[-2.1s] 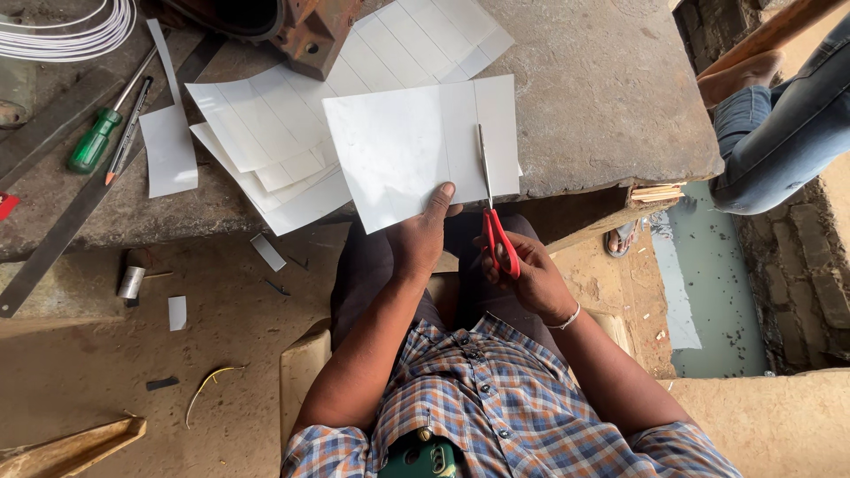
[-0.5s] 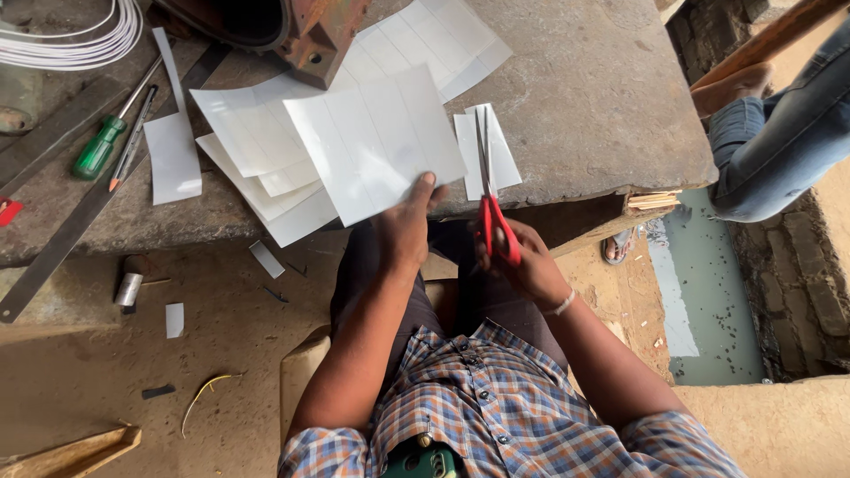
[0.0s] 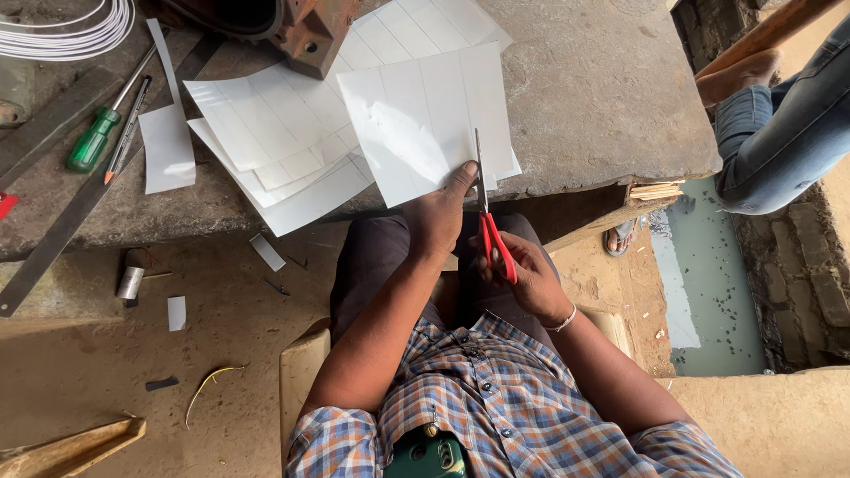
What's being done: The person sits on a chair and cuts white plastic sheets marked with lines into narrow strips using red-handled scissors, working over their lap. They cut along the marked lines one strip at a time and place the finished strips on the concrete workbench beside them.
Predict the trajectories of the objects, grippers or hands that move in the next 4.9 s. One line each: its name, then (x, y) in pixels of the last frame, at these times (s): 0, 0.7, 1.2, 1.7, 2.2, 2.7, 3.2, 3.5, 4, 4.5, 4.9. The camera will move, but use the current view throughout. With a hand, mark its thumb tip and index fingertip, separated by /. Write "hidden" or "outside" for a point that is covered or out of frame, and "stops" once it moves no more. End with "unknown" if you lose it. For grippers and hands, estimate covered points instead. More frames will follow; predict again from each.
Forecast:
red-handled scissors: (485, 216) (489, 216) (489, 217) (495, 207) (500, 195) (494, 185) (486, 163) (483, 222) (487, 210) stops
white lined plastic sheet: (428, 122) (433, 122) (437, 123) (449, 142) (454, 151) (447, 148) (425, 139) (401, 97) (454, 104) stops
left hand: (469, 165)/(465, 162) (472, 165)/(464, 161) (471, 166)/(465, 164) (453, 183)/(444, 176) (458, 190)/(450, 185) (454, 187)/(447, 181) (445, 175)/(437, 164) (436, 144)/(430, 137) (474, 157)/(469, 152) stops
right hand: (494, 257)/(473, 243) (494, 252)/(475, 244) (494, 253)/(477, 250) (500, 248)/(478, 237) (502, 230)/(481, 227) (497, 220)/(480, 223) (490, 196)/(479, 205) (493, 258)/(470, 248) (496, 253)/(473, 238) stops

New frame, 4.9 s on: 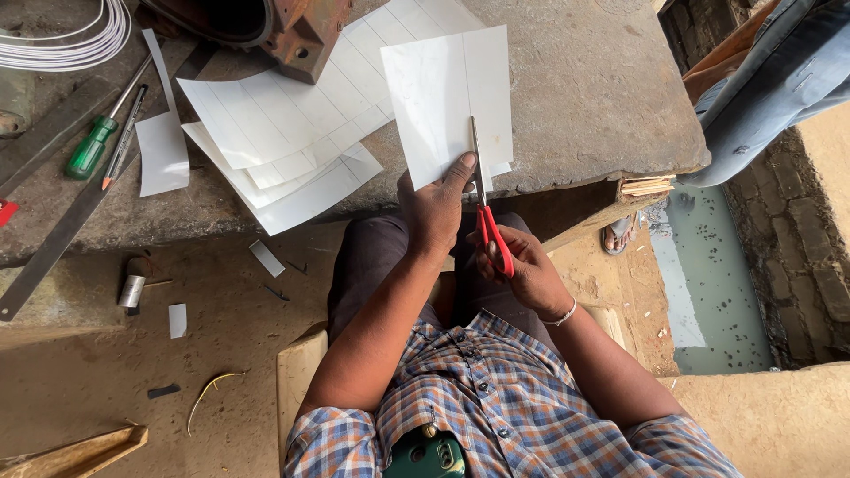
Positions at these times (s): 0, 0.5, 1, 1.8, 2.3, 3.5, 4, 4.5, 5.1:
red-handled scissors: (483, 207) (492, 210) (498, 206) (497, 194) (491, 172) (489, 220) (490, 221) (489, 225) (500, 217)
white lined plastic sheet: (449, 104) (460, 108) (469, 137) (469, 147) (463, 145) (462, 117) (464, 114) (464, 120) (484, 142)
left hand: (470, 157)/(466, 155) (447, 154)/(403, 107) (455, 183)/(442, 137) (454, 188)/(443, 142) (451, 185)/(440, 141) (470, 176)/(457, 112) (472, 177)/(459, 113) (466, 165)/(454, 109) (474, 177)/(469, 123)
right hand: (489, 246)/(471, 241) (495, 249)/(478, 246) (507, 243)/(482, 237) (504, 228)/(482, 227) (498, 204)/(490, 223) (498, 264)/(479, 250) (499, 260)/(482, 258) (497, 261)/(482, 260) (508, 252)/(491, 252)

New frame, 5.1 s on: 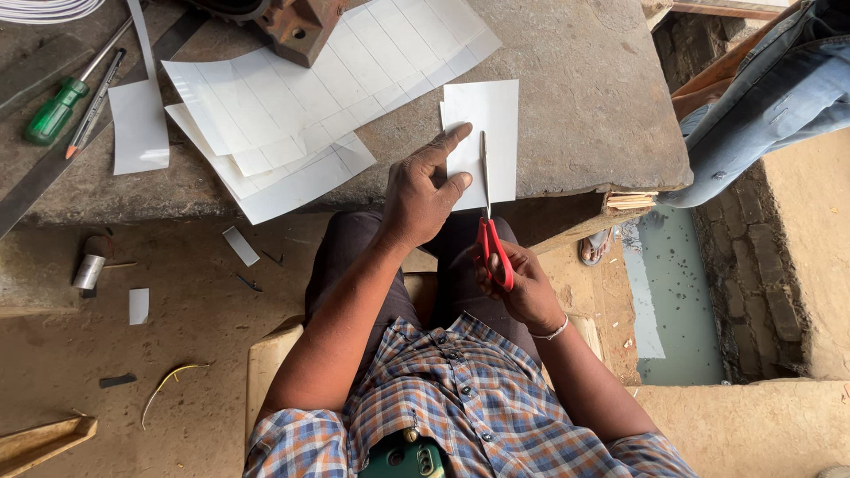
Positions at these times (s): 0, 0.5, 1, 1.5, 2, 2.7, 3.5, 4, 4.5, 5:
red-handled scissors: (489, 220) (488, 205) (488, 191) (481, 174) (562, 208) (460, 222) (453, 254) (435, 253) stops
white lined plastic sheet: (481, 143) (482, 150) (463, 155) (452, 144) (458, 148) hidden hidden hidden hidden hidden
white lined plastic sheet with narrow tab: (308, 183) (308, 183) (308, 183) (308, 183) (302, 181) (350, 263) (322, 195) (360, 185) stops
left hand: (467, 178)/(466, 123) (468, 183)/(467, 131) (467, 185)/(465, 134) (459, 169)/(427, 101) (404, 183)/(383, 164) (300, 306)/(300, 302) (378, 211)/(382, 212) (408, 203)/(400, 189) stops
right hand: (494, 256)/(476, 255) (493, 242)/(469, 236) (491, 224)/(472, 229) (490, 204)/(467, 211) (570, 245)/(536, 241) (459, 263)/(449, 256) (452, 297)/(439, 282) (439, 294)/(425, 285) (442, 295)/(428, 283) (443, 296)/(435, 292)

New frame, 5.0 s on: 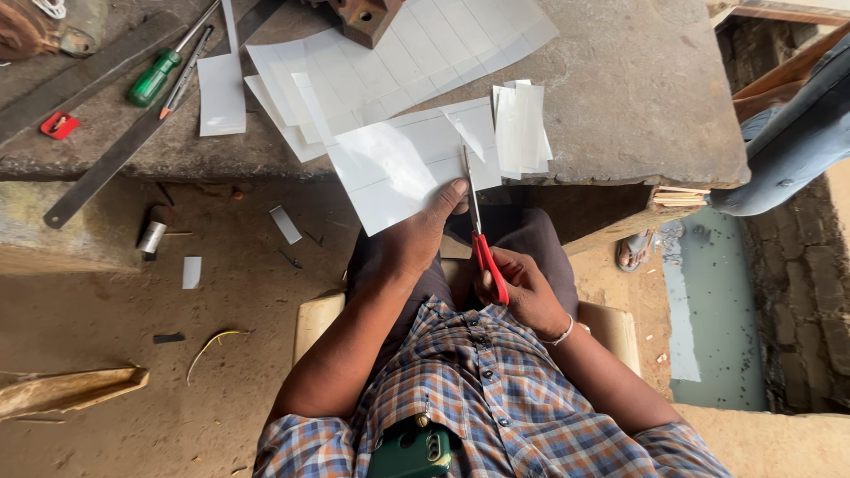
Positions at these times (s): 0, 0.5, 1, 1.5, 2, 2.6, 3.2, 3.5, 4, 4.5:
red-handled scissors: (478, 235) (481, 228) (481, 231) (482, 198) (466, 175) (537, 146) (575, 147) (534, 152) (491, 229) (496, 225)
white lined plastic sheet with narrow tab: (414, 163) (420, 166) (392, 134) (424, 169) (404, 145) (448, 193) (468, 137) (443, 145) (441, 117) (447, 119)
left hand: (459, 185)/(452, 172) (464, 189)/(460, 180) (436, 154)/(431, 147) (469, 189)/(465, 183) (454, 163)/(451, 161) (463, 227)/(453, 173) (476, 208)/(435, 160) (474, 183)/(473, 176) (476, 165)/(471, 155) (481, 171)/(475, 161)
right hand: (481, 276)/(473, 273) (481, 266)/(473, 268) (502, 266)/(472, 269) (487, 236)/(464, 233) (474, 209)/(466, 221) (500, 193)/(509, 182) (511, 174)/(520, 170) (505, 197)/(504, 194) (490, 269)/(473, 257) (493, 263)/(474, 255)

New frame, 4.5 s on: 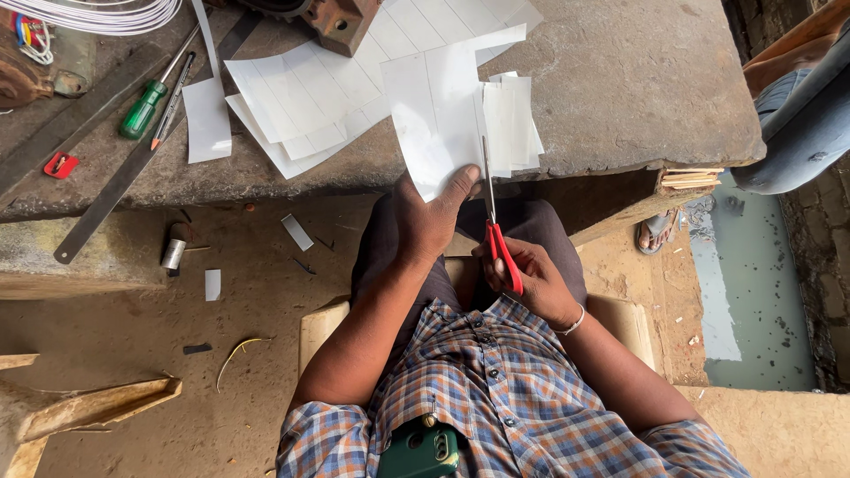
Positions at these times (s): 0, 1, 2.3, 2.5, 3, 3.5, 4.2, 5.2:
red-handled scissors: (493, 223) (496, 222) (485, 215) (491, 197) (465, 185) (429, 167) (441, 220) (510, 212)
white lined plastic sheet with narrow tab: (434, 119) (441, 113) (442, 149) (448, 159) (418, 146) (386, 142) (354, 110) (504, 103)
left hand: (471, 171)/(465, 161) (453, 168)/(404, 117) (440, 192)/(427, 145) (444, 200)/(433, 154) (416, 190)/(400, 144) (388, 179)/(369, 136) (379, 162)/(342, 111) (501, 164)/(496, 106)
right hand: (492, 263)/(474, 255) (494, 262)/(478, 259) (484, 255)/(470, 251) (488, 233)/(475, 237) (463, 229)/(466, 241) (427, 201)/(426, 217) (467, 256)/(464, 236) (513, 253)/(495, 245)

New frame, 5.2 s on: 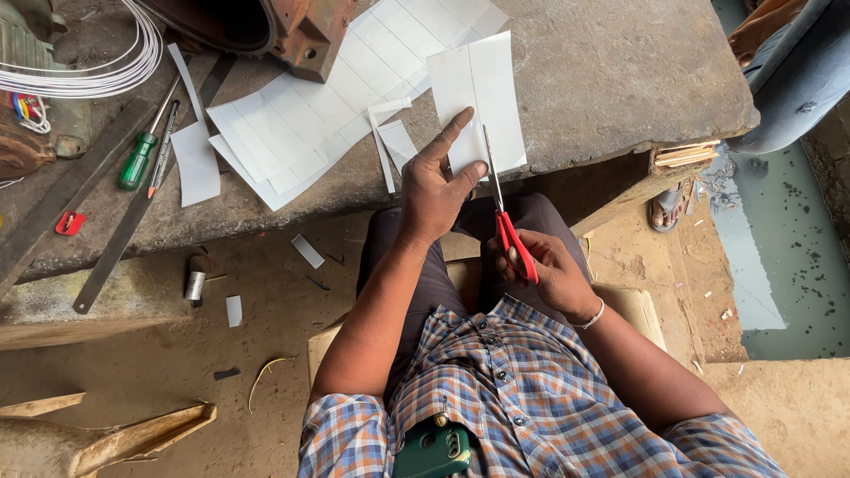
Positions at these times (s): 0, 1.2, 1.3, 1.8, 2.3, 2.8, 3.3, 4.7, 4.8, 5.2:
red-handled scissors: (502, 212) (507, 215) (509, 215) (512, 206) (508, 203) (514, 181) (501, 167) (541, 228) (542, 224) (530, 224)
white lined plastic sheet with narrow tab: (478, 106) (477, 106) (480, 106) (494, 137) (489, 136) (498, 144) (473, 137) (484, 125) stops
small white plastic offcut: (397, 143) (397, 143) (397, 143) (397, 143) (397, 143) (397, 143) (397, 143) (323, 231) (194, 236) (133, 141)
left hand: (484, 167)/(471, 111) (489, 167)/(472, 111) (489, 160)/(471, 106) (488, 165)/(476, 112) (487, 164)/(472, 113) (495, 173)/(483, 121) (483, 158)/(470, 111) (304, 247)/(310, 228) (195, 248)/(182, 228) (199, 143)/(171, 127)
right hand: (509, 253)/(492, 246) (513, 254)/(501, 252) (514, 254)/(502, 252) (521, 245)/(501, 241) (518, 244)/(503, 243) (523, 221)/(500, 218) (507, 199)/(493, 208) (545, 259)/(533, 259) (548, 258)/(535, 256) (537, 257)/(526, 259)

